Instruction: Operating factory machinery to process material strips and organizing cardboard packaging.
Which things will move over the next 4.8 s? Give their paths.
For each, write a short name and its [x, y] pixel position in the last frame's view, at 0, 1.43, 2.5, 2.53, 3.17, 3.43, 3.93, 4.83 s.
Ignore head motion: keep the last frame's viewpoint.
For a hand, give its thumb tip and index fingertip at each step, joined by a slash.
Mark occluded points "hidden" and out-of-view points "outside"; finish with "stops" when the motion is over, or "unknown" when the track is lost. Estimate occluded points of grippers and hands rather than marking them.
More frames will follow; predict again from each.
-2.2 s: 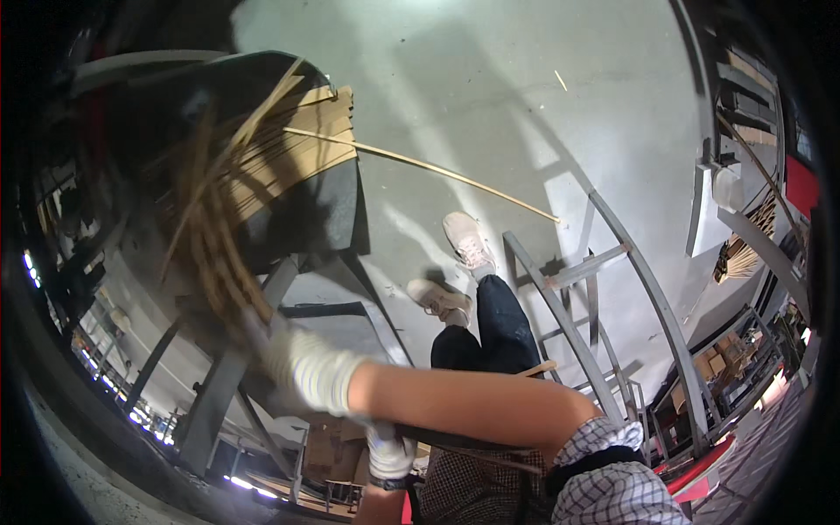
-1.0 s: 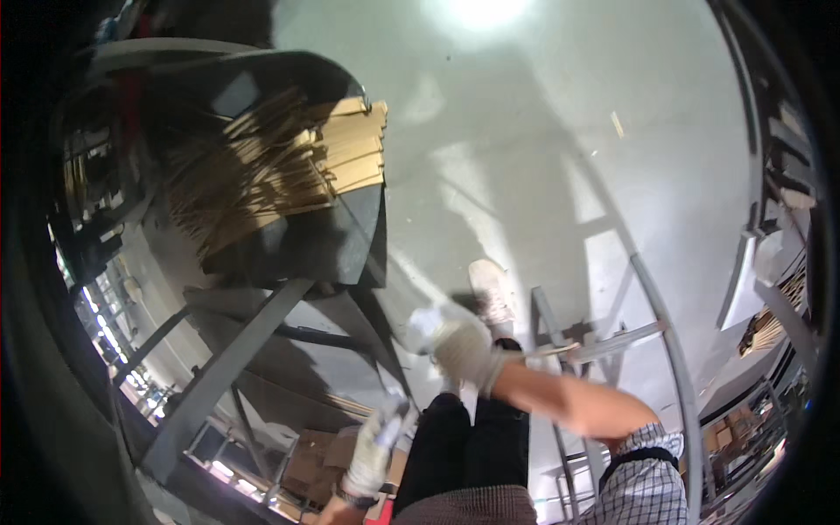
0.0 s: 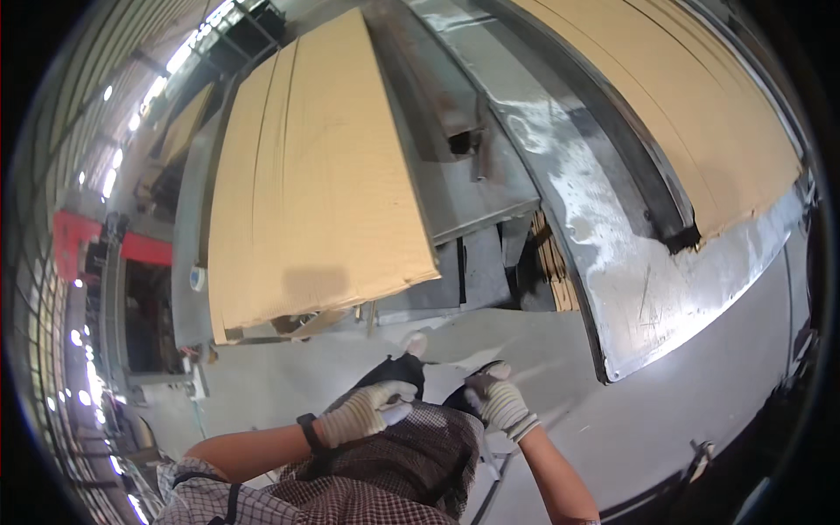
knife with dark handle: [478, 155] [461, 221] [406, 226] [404, 223] [443, 320] [447, 296] [454, 180] [455, 192]
narrow bundle of black strips with tan backing: [394, 144] [394, 144] [394, 144] [394, 144] [393, 127] [390, 152] [395, 152] [392, 181]
left hand: [408, 411]/[416, 395] [412, 188]/[407, 147] [404, 189]/[408, 156] [404, 188]/[409, 155] [394, 187]/[390, 157] [393, 190]/[391, 154] [395, 194]/[401, 133] [395, 241]/[392, 175]
right hand: [472, 389]/[474, 377] [441, 247]/[457, 241] [435, 272]/[436, 224] [430, 263]/[431, 219] [445, 331]/[462, 337] [444, 305]/[454, 310] [449, 210]/[467, 209] [422, 296]/[446, 291]

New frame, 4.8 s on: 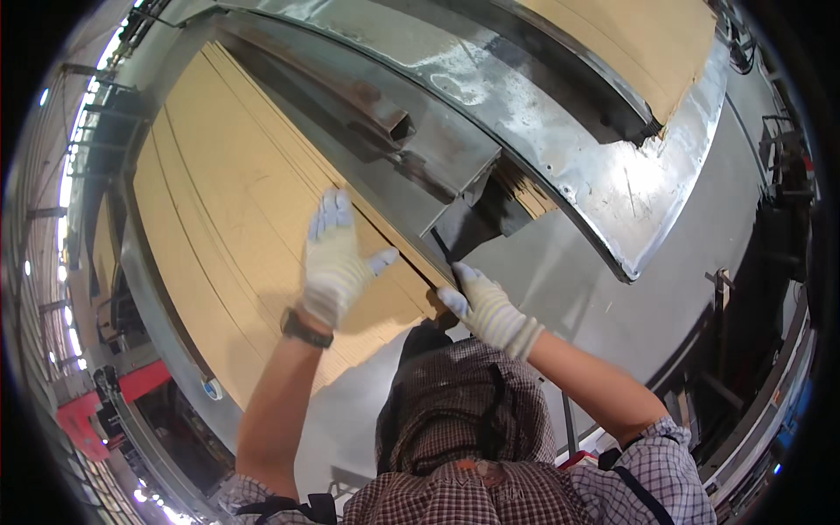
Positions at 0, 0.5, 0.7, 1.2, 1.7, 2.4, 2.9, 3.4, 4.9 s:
narrow bundle of black strips with tan backing: [344, 194] [365, 321] [288, 376] [200, 414] [212, 376] [235, 360] [220, 352] [205, 326] [192, 280]
left hand: [384, 254]/[346, 193] [285, 305]/[374, 266] [221, 388]/[276, 355] [159, 410]/[175, 392] [212, 390]/[225, 373] [207, 369]/[217, 351] [250, 403]/[247, 382] [228, 362]/[224, 346] [173, 240]/[179, 236]
right hand: [442, 293]/[456, 273] [472, 466]/[534, 428] [406, 485]/[445, 473] [312, 502]/[319, 476] [344, 490]/[351, 466] [341, 483]/[345, 460] [307, 444]/[318, 422] [292, 428]/[301, 416] [262, 410]/[251, 386]

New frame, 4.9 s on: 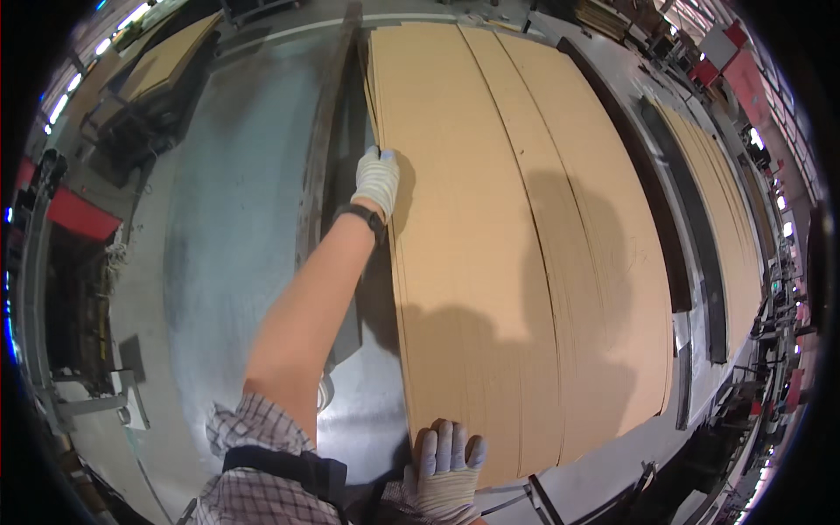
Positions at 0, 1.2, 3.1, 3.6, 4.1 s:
dark square steel tube: [328, 171] [290, 164] [363, 120] stops
left hand: [381, 146]/[377, 149] [299, 252]/[297, 242] [143, 457]/[146, 440] [119, 459]/[126, 461] [133, 116]/[137, 116]
right hand: [411, 468]/[429, 433] [640, 341]/[642, 334] [274, 303]/[295, 277] [192, 253]/[207, 214] [197, 200]/[220, 157]

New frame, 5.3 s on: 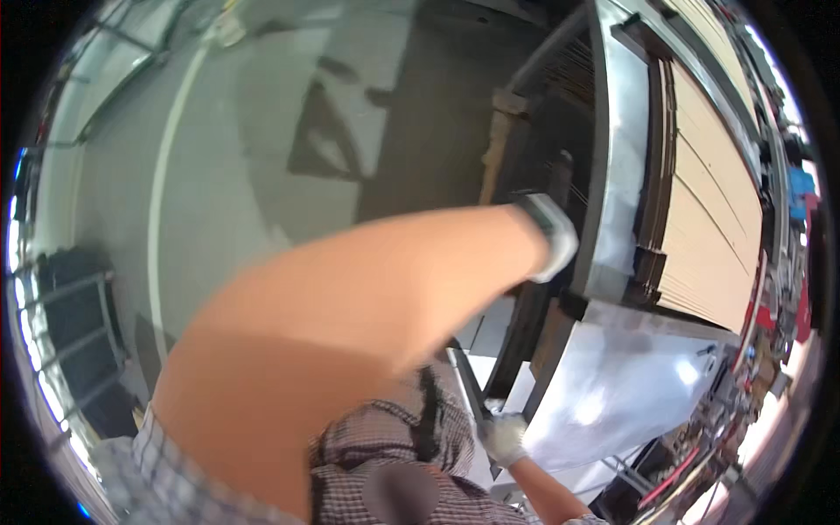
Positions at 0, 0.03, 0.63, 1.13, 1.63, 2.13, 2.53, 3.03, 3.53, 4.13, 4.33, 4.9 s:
rusty square steel tube: hidden hidden hidden hidden [714, 99] [714, 99] [714, 99] [714, 99] [743, 138] [716, 127] stops
dark square steel tube: [682, 319] [682, 319] [682, 319] [682, 319] [682, 319] [682, 319] [682, 319] [682, 319] [690, 347] [655, 394] [641, 398] [641, 398]
long gray square steel tube: [534, 295] [534, 295] [553, 236] [521, 217] [472, 198] [526, 171] [553, 130] [600, 145] [611, 135] [611, 135] [607, 196] [614, 210]
left hand: [533, 264]/[525, 256] [521, 257]/[514, 246] [351, 269]/[347, 267] [354, 232]/[356, 228] [434, 92]/[435, 127] [536, 32]/[542, 73] [606, 40]/[619, 88] [656, 100]/[641, 105] [703, 97]/[689, 85] [683, 83]/[673, 79] outside outside
right hand: [487, 426]/[492, 426] [475, 410]/[481, 411] [522, 264]/[553, 272] [491, 250]/[508, 262] [480, 303]/[489, 327] [570, 311]/[602, 334] [639, 293]/[648, 301] [561, 348]/[589, 349] [664, 332]/[665, 349] [632, 410]/[623, 418] [551, 463]/[537, 470] [545, 483]/[535, 472]

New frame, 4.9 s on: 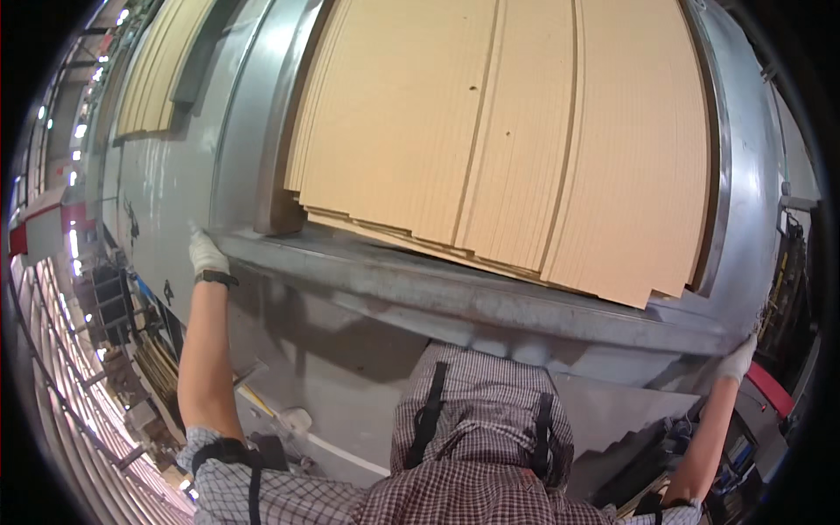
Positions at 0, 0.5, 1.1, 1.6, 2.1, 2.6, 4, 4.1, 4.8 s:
wide batch of tan-backed strips: [499, 112] [512, 116] [528, 83] [512, 72] [540, 12] [534, 29] [534, 156] [539, 155] [553, 173]
rusty square steel tube: [295, 79] [295, 79] [295, 79] [295, 79] [295, 79] outside [311, 93] stops
dark square steel tube: [721, 144] [721, 144] [721, 144] [721, 144] [721, 144] [703, 61] [756, 246] stops
long gray square steel tube: [486, 302] [514, 277] [517, 243] [497, 217] [535, 198] [497, 218] [494, 359] [497, 363] [516, 362]
left hand: [194, 228]/[214, 231] [190, 200]/[205, 201] [193, 158]/[215, 159] [197, 130]/[215, 138] [195, 129]/[189, 134] outside [207, 252]/[225, 249] [207, 255]/[229, 248] [193, 225]/[211, 224]
right hand: [749, 347]/[739, 337] [761, 326]/[753, 314] [767, 304]/[757, 293] [772, 286]/[765, 276] [756, 255]/[755, 267] [693, 68]/[710, 89] [739, 387]/[733, 376] [739, 393]/[732, 381] [746, 397]/[739, 389]

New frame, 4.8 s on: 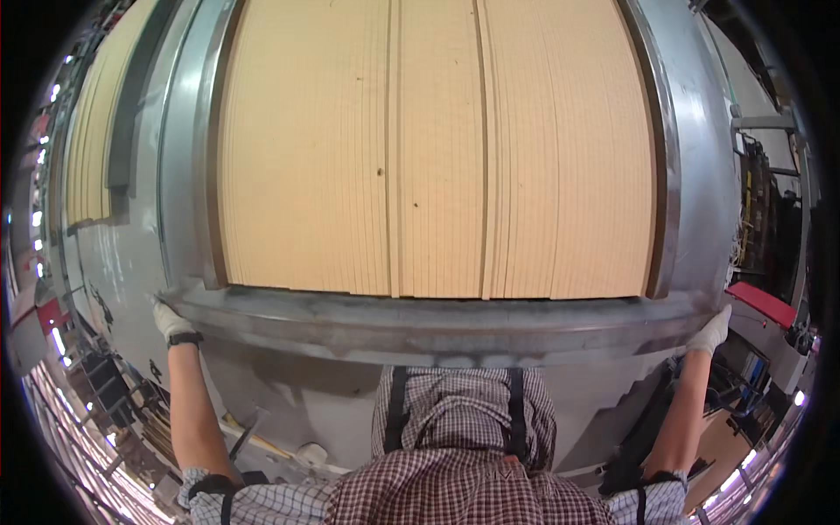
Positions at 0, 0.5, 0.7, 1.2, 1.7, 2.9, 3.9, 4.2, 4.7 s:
wide batch of tan-backed strips: [440, 138] [300, 21] [300, 21] [300, 21] [300, 21] [300, 21] hidden hidden hidden
long gray square steel tube: [446, 328] [468, 288] [475, 348] [514, 383] hidden hidden hidden hidden hidden
left hand: [147, 283]/[163, 279] [135, 274]/[150, 266] [195, 305]/[193, 292] [374, 329]/[386, 314] [495, 271]/[493, 261] [686, 56]/[676, 50] outside unknown
right hand: [731, 304]/[721, 297] [728, 268]/[717, 265] [705, 320]/[694, 312] [646, 408]/[638, 414] [651, 384]/[648, 378] [744, 127]/[739, 125] unknown

